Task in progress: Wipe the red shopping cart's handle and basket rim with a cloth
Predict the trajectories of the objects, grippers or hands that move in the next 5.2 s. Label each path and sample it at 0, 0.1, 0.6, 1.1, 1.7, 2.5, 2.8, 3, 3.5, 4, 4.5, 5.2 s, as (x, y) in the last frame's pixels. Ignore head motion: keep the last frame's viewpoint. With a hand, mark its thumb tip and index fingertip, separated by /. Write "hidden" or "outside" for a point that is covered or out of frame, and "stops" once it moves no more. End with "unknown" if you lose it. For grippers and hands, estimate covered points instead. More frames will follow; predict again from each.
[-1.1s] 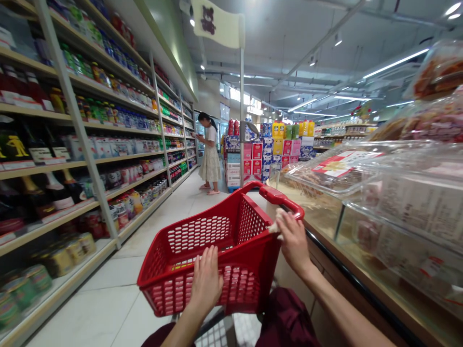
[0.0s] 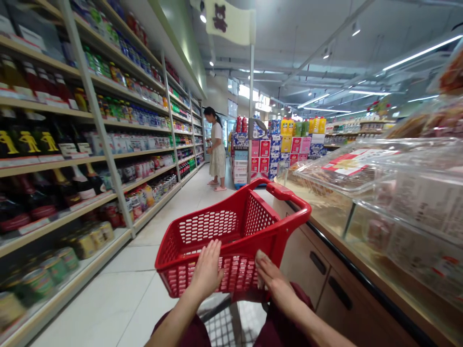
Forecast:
small white cloth: (260, 268) (256, 263) (197, 267) (165, 276) (213, 274) (254, 244) (265, 259) (269, 257) (286, 216) (279, 221) (267, 225) (273, 223)
left hand: (215, 268)/(218, 243) (211, 268)/(214, 244) (167, 280)/(174, 256) (146, 286)/(157, 255) (185, 279)/(199, 252) (213, 271)/(226, 245) (219, 271)/(231, 244) stops
right hand: (264, 270)/(255, 259) (259, 272)/(251, 259) (204, 282)/(194, 273) (170, 299)/(159, 291) (218, 284)/(208, 275) (259, 264)/(252, 251) (271, 266)/(263, 253) (276, 266)/(267, 253) (291, 224)/(280, 215) (291, 221)/(281, 215) (278, 227)/(267, 221) (283, 226)/(273, 217)

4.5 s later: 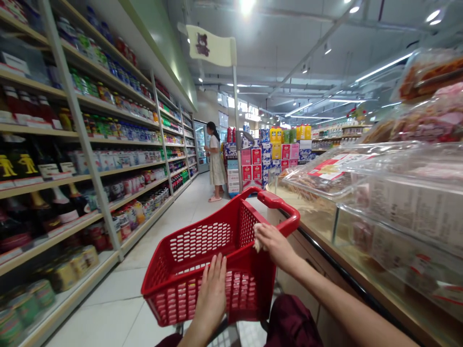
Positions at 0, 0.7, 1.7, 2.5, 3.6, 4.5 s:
small white cloth: (258, 236) (264, 234) (257, 238) (245, 240) (193, 265) (172, 276)
left hand: (211, 290)/(224, 259) (212, 291)/(224, 259) (212, 291)/(225, 259) (237, 266)/(237, 244) (192, 269)/(202, 256) (169, 282)/(177, 266)
right hand: (269, 237)/(258, 232) (274, 236)/(263, 227) (268, 241)/(256, 233) (245, 243)/(245, 225) (254, 236)/(253, 227) (248, 247)/(245, 237)

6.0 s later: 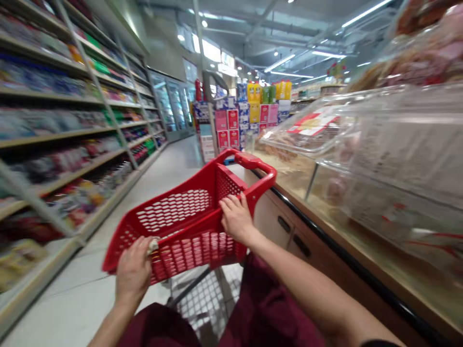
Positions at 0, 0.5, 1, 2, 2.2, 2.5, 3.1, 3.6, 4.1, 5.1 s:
small white cloth: (152, 247) (185, 225) (212, 206) (230, 183) (253, 165) (258, 166) (243, 178) (258, 169) (253, 170) (237, 183)
right hand: (224, 217)/(220, 203) (223, 202)/(221, 187) (211, 209)/(212, 198) (237, 183)/(232, 181) (252, 173)/(246, 170) (257, 177)/(250, 171) (254, 187)/(245, 181) (260, 181)/(253, 174) (259, 175)/(251, 173) (249, 187)/(240, 182)

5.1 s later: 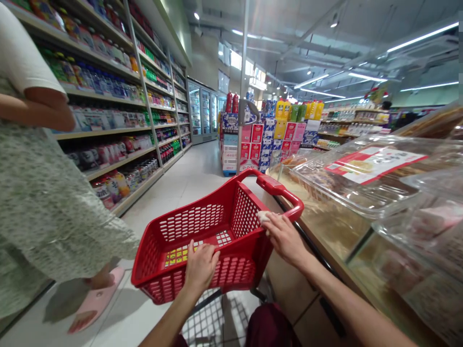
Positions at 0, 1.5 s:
small white cloth: (263, 219) (240, 237)
left hand: (218, 251)/(219, 254) (214, 266)/(218, 248)
right hand: (277, 227)/(268, 218) (244, 247)/(239, 237)

